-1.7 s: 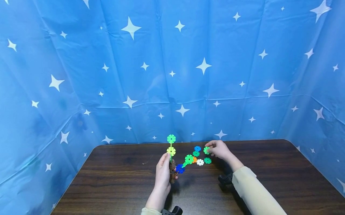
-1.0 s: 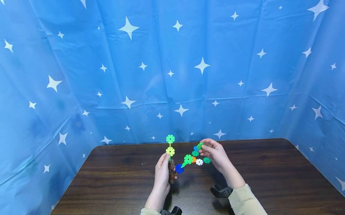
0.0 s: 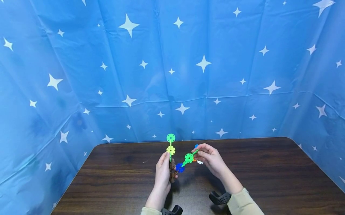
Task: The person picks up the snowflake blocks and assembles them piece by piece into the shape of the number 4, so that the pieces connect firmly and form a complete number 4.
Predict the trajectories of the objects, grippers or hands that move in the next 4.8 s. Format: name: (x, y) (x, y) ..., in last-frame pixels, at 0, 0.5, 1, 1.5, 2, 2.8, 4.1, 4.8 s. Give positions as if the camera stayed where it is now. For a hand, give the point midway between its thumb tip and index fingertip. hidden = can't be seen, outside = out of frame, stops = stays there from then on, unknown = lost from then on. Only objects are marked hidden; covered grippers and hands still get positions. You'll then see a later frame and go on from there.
right hand: (191, 147) (191, 148) (191, 149) (188, 147) (186, 146) (186, 146) (189, 150) (202, 152)

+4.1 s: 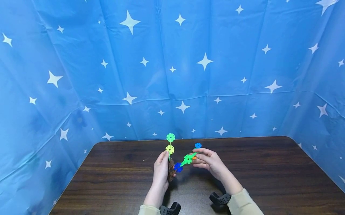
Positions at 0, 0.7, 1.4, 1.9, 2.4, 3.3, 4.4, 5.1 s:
dark green snowflake block: (209, 157) (209, 157) (208, 157) (209, 158) (204, 150) (199, 149) stops
right hand: (189, 149) (203, 150) (202, 152) (203, 154) (200, 146) (194, 145) (193, 148) (192, 147)

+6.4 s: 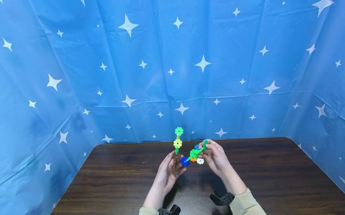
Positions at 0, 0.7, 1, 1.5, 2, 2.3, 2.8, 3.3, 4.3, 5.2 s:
multicolored snowflake block assembly: (185, 162) (181, 156) (177, 154) (173, 152) (171, 153) (172, 152) (171, 152) (170, 154) (165, 156) (166, 157)
light green snowflake block: (201, 150) (200, 149) (196, 149) (193, 148) (192, 148) (192, 148) (191, 149) (191, 151) (185, 151) (188, 152)
dark green snowflake block: (206, 145) (206, 144) (203, 145) (200, 146) (199, 146) (198, 147) (197, 147) (197, 148) (191, 148) (194, 149)
left hand: (171, 148) (179, 149) (176, 149) (172, 147) stops
right hand: (198, 142) (198, 141) (195, 142) (192, 142) (191, 142) (191, 142) (190, 144) (190, 147) (196, 154) (194, 157)

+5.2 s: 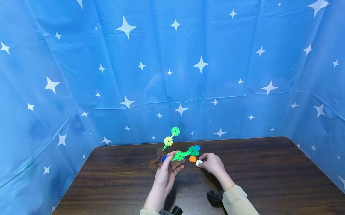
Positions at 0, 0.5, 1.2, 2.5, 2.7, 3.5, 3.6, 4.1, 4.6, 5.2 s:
white snowflake block: (199, 163) (195, 159) (184, 165) (184, 165) (185, 165) (185, 165) (185, 165) (185, 163) stops
right hand: (193, 158) (189, 156) (181, 160) (180, 159) (180, 159) (181, 158) (181, 158) (180, 158) (185, 154) (188, 155)

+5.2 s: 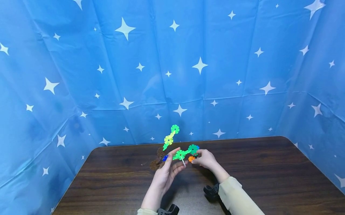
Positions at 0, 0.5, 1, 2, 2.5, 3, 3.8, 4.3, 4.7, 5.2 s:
orange snowflake block: (191, 159) (192, 158) (195, 161) (184, 167) (185, 166) stops
right hand: (188, 156) (189, 158) (189, 159) (180, 163) (180, 162) stops

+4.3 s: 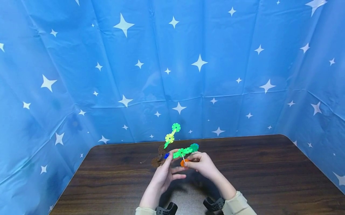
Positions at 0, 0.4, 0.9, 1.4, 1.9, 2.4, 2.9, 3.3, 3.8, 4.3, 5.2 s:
dark green snowflake block: (194, 151) (194, 151) (194, 151) (194, 151) (194, 151) (195, 152) (196, 152) (199, 154) (195, 140) (187, 140) (181, 146)
right hand: (181, 159) (180, 159) (180, 159) (180, 158) (192, 148) (189, 146) (189, 148) (192, 149) (189, 135) (182, 135) (177, 141)

